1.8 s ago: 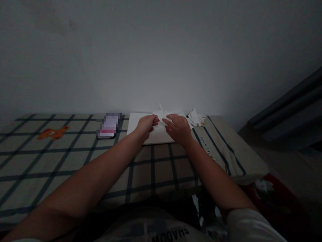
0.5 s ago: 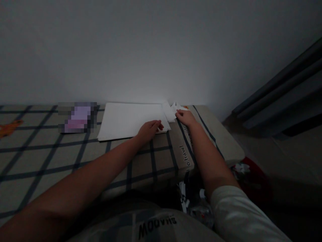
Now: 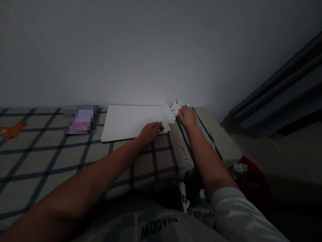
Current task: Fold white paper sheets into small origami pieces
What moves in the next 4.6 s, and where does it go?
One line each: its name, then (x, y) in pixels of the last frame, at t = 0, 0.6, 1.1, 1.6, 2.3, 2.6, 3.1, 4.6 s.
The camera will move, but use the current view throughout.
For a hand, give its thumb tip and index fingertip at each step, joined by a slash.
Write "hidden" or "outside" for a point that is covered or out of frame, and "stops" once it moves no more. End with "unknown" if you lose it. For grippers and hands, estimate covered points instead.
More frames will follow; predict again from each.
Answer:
left hand: (162, 122)/(162, 131) (154, 128)/(154, 128) (131, 139)/(133, 130) (129, 141)/(133, 136) (126, 131)/(123, 133) (124, 131)/(122, 132) (122, 130)/(121, 132) (122, 131)/(119, 132)
right hand: (180, 111)/(178, 110) (159, 116)/(158, 116) (134, 136)/(132, 126) (139, 141)/(134, 133) (139, 132)/(141, 134) (141, 132)/(142, 134) (143, 132)/(145, 135) (144, 133)/(140, 131)

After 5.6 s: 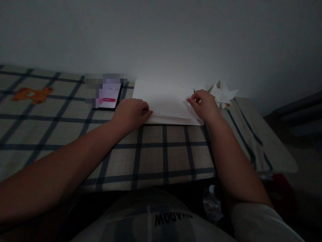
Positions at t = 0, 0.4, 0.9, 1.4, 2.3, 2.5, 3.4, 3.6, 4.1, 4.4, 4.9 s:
left hand: (151, 112)/(146, 113) (150, 111)/(146, 112) (149, 111)/(144, 112) (149, 110)/(147, 110) (170, 137)/(171, 118) (170, 136)/(169, 118) (181, 135)/(174, 118) (181, 134)/(174, 118) (183, 136)/(178, 118) (183, 136)/(177, 118) (184, 137)/(181, 118)
right hand: (188, 101)/(187, 102) (172, 116)/(172, 118) (175, 114)/(176, 115) (174, 114)/(177, 115) (176, 114)/(178, 116) (175, 114)/(177, 116) (177, 114)/(180, 116) (180, 115)/(184, 116) (182, 115)/(185, 117) (185, 116)/(188, 118) (186, 116)/(189, 118)

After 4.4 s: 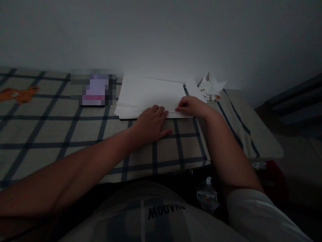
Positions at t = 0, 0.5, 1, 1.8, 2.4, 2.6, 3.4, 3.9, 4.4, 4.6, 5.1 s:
left hand: (172, 130)/(168, 112) (174, 131)/(171, 112) (180, 131)/(175, 112) (180, 129)/(179, 110) (181, 130)/(181, 113) (181, 130)/(181, 113) (181, 130)/(180, 113) (180, 129)/(179, 114) (180, 130)/(179, 114) (180, 127)/(178, 113) (178, 126)/(176, 114)
right hand: (175, 110)/(179, 112) (177, 110)/(180, 112) (179, 110)/(182, 111) (182, 109)/(183, 111) (185, 109)/(182, 109) (184, 106)/(181, 105) (185, 113)/(182, 114) (184, 112)/(182, 114) (190, 112)/(184, 113) (188, 107)/(183, 106) (179, 110)/(176, 110)

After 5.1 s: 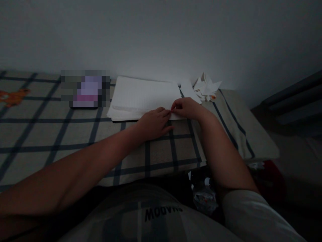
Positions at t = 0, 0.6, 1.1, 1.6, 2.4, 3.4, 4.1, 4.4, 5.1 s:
left hand: (173, 127)/(171, 115) (157, 128)/(160, 114) (152, 129)/(157, 113) (145, 131)/(150, 114) (148, 133)/(138, 114) (151, 133)/(150, 116) (150, 131)/(146, 114) (150, 132)/(146, 114) (146, 131)/(132, 117)
right hand: (174, 111)/(171, 112) (172, 111)/(169, 112) (162, 114)/(161, 114) (159, 113)/(161, 113) (151, 110)/(161, 112) (153, 111)/(161, 113) (150, 117)/(150, 118) (150, 116)/(151, 118) (153, 116)/(154, 119)

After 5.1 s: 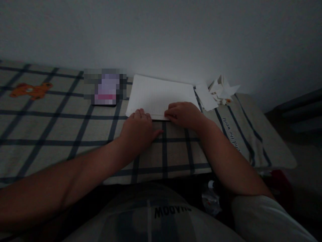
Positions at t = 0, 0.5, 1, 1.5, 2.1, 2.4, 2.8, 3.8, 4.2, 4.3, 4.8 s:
left hand: (161, 130)/(147, 116) (158, 127)/(138, 122) (156, 126)/(136, 126) (164, 133)/(161, 116) (164, 133)/(159, 115) (163, 133)/(156, 119) (158, 121)/(155, 115) (156, 115)/(157, 112) (153, 110)/(152, 112) (152, 110)/(151, 111) (149, 108)/(148, 111)
right hand: (168, 116)/(168, 119) (168, 116)/(167, 119) (168, 116)/(167, 119) (168, 116)/(168, 119) (164, 117)/(163, 119) (170, 116)/(170, 118) (182, 102)/(174, 99) (165, 111)/(164, 113) (165, 108)/(165, 110) (168, 106)/(167, 107) (181, 98)/(180, 101)

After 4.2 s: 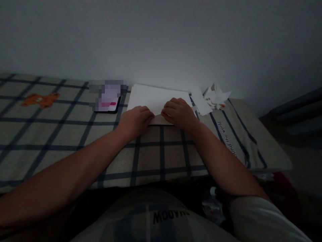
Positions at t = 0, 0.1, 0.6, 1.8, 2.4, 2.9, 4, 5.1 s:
white lined paper sheet: (160, 103) (160, 101) (158, 99) (158, 101) (159, 102) (157, 111) stops
left hand: (152, 116)/(151, 118) (151, 115)/(150, 117) (148, 114)/(147, 117) (149, 115)/(148, 118) (150, 114)/(148, 115) (138, 103)/(137, 105) (135, 98)/(137, 101) (153, 96)/(157, 94)
right hand: (163, 113)/(163, 115) (165, 111)/(165, 113) (178, 104)/(177, 107) (171, 104)/(170, 104) (160, 112)/(162, 115) (166, 107)/(168, 110) (168, 109)/(168, 112) (155, 96)/(152, 97)

